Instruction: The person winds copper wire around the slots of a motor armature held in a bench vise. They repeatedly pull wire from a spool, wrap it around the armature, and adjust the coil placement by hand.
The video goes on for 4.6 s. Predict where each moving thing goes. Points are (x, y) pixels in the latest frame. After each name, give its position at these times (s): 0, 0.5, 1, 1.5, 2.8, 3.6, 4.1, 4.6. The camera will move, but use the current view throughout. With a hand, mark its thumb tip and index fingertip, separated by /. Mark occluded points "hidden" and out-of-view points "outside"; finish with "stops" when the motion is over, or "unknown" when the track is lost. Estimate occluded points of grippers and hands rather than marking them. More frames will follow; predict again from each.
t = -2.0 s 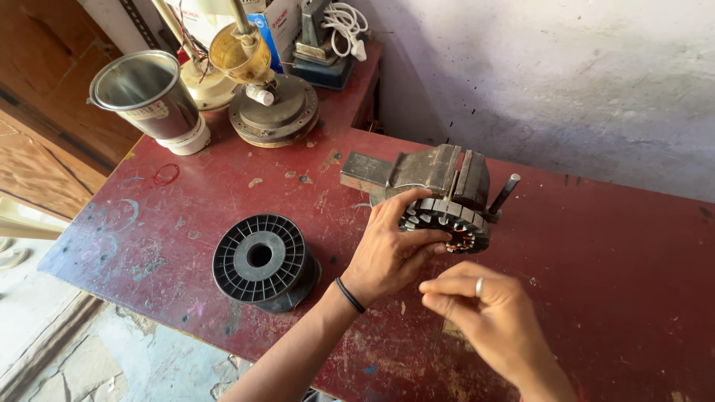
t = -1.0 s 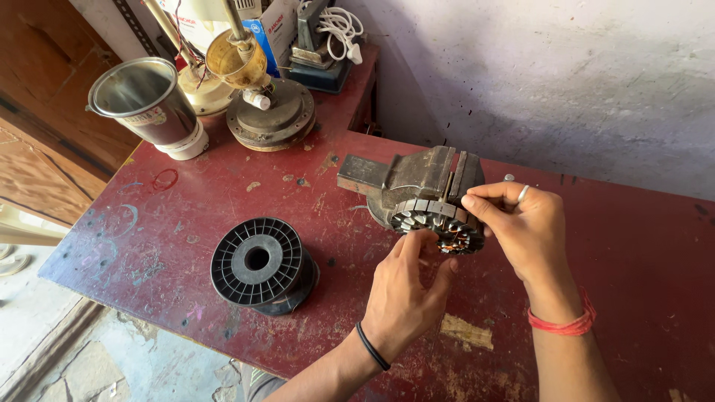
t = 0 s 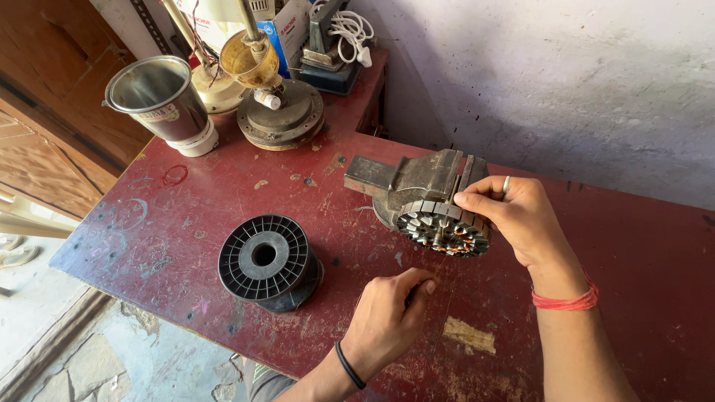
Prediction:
thin copper wire: (442, 257) (444, 274) (440, 293) (439, 301) (445, 244) (449, 242) (433, 260) (417, 268)
left hand: (431, 283)/(432, 284) (428, 309)/(432, 309) (422, 343)/(428, 339) (414, 366)/(423, 354) (433, 238)/(458, 200) (437, 237)/(448, 210) stops
right hand: (463, 198)/(460, 200) (473, 204)/(467, 213) (491, 211)/(490, 218) (460, 254)/(456, 255) (457, 244)/(458, 243) (454, 249)/(458, 242) (432, 287)/(429, 278) (395, 323)/(401, 315)

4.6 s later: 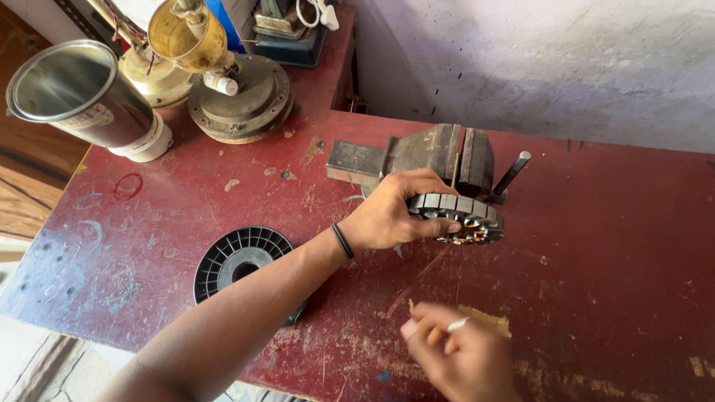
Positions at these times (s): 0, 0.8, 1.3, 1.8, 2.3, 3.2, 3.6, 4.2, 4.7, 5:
thin copper wire: (429, 268) (420, 288) (420, 272) (439, 256) (431, 291) (439, 277) (449, 300) (471, 245) (470, 205) (468, 192)
left hand: (453, 233)/(460, 204) (444, 234)/(455, 202) (452, 236)/(467, 201) (457, 231)/(466, 203) (460, 234)/(466, 204) (412, 234)/(465, 207) (433, 251)/(458, 242) (452, 253)/(456, 232) (440, 246)/(469, 205) (447, 245)/(464, 196)
right hand: (413, 332)/(417, 321) (468, 231)/(504, 184) (473, 253)/(477, 247) (449, 244)/(452, 240) (410, 369)/(413, 378) (459, 258)/(464, 249) (440, 279)/(437, 273) (488, 255)/(483, 244) (480, 197)/(479, 188) (482, 196)/(474, 192)

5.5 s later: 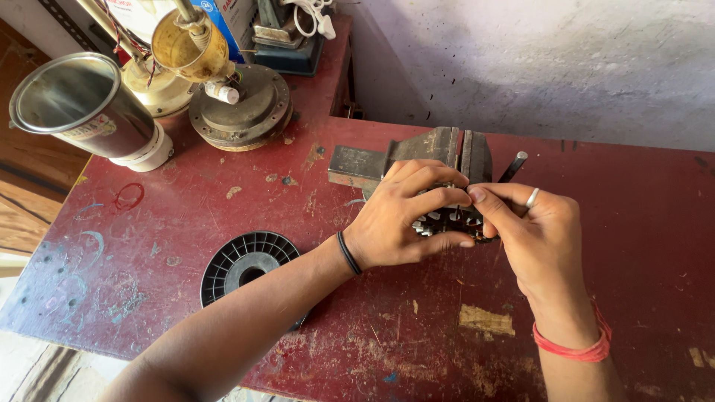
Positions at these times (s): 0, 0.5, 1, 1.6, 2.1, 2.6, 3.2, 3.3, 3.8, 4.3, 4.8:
thin copper wire: (468, 199) (472, 202) (461, 227) (471, 259) (466, 263) (486, 235) (488, 230) (483, 236) (463, 254) (459, 265) (443, 268)
left hand: (467, 244)/(466, 200) (454, 226)/(465, 192) (446, 221)/(468, 183) (447, 224)/(468, 183) (445, 232)/(467, 195) (445, 230)/(466, 196) (446, 233)/(467, 197) (445, 234)/(469, 197) (449, 233)/(462, 203) (457, 234)/(466, 198) (466, 230)/(464, 199)
right hand: (477, 195)/(472, 188) (484, 203)/(487, 189) (461, 242)/(465, 240) (495, 232)/(487, 241) (475, 247)/(470, 257) (484, 245)/(477, 259) (486, 245)/(480, 263) (479, 246)/(474, 266) (457, 267)/(457, 291) (451, 288)/(451, 309) (419, 314)/(424, 339)

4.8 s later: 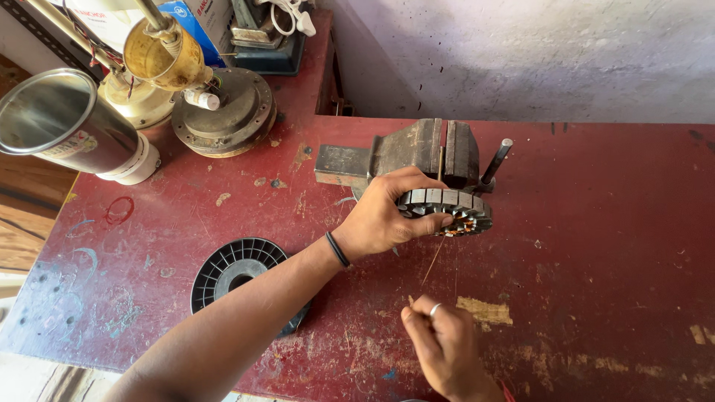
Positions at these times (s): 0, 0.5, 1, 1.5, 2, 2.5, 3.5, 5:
thin copper wire: (432, 264) (431, 264) (439, 239) (424, 275) (435, 253) (458, 209) (472, 224) (453, 237)
left hand: (448, 225)/(445, 193) (443, 222)/(448, 191) (440, 221)/(446, 186) (429, 247)/(453, 237) (430, 244)/(442, 238) (442, 229)/(435, 203) (441, 236)/(450, 191) (442, 223)/(449, 192)
right hand: (410, 311)/(416, 336) (445, 271)/(440, 271) (446, 241)/(444, 238) (409, 326)/(408, 331) (439, 279)/(438, 266) (471, 211)/(470, 196) (481, 230)/(483, 218) (459, 250)/(450, 249)

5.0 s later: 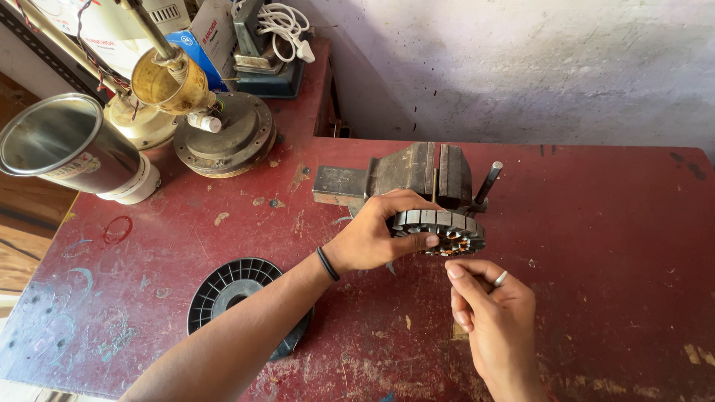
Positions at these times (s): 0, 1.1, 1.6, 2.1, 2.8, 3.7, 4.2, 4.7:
thin copper wire: (449, 259) (418, 294) (418, 302) (417, 331) (453, 304) (479, 210) (472, 207) (459, 294)
left hand: (438, 246)/(444, 215) (438, 246)/(437, 214) (439, 249)/(440, 210) (419, 313)/(442, 293) (444, 308)/(442, 293) (442, 256)/(433, 241) (462, 310)/(448, 274) (427, 361)/(432, 345)
right hand: (455, 273)/(446, 271) (393, 364)/(392, 370) (397, 401)/outside outside (480, 330)/(472, 341) (487, 231)/(483, 245) (479, 218)/(475, 223) (465, 200)/(465, 204)

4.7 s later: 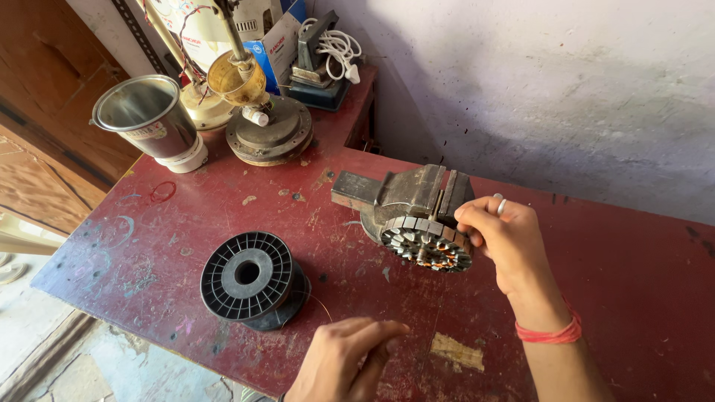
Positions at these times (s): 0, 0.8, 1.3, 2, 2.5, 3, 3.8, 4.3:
thin copper wire: (438, 293) (423, 315) (443, 309) (447, 307) (440, 312) (427, 311) (421, 303) (422, 295)
left hand: (395, 340)/(402, 329) (374, 385)/(402, 370) (375, 384)/(400, 372) (378, 382)/(402, 371) (375, 385)/(396, 382) (371, 393)/(391, 393) (360, 379)/(383, 376) (410, 361)/(398, 316)
right hand: (462, 214)/(461, 218) (461, 215)/(454, 209) (443, 225)/(434, 221) (430, 248)/(422, 223) (449, 207)/(446, 213) (456, 209)/(455, 213) (451, 214)/(451, 211) (446, 218)/(445, 211)

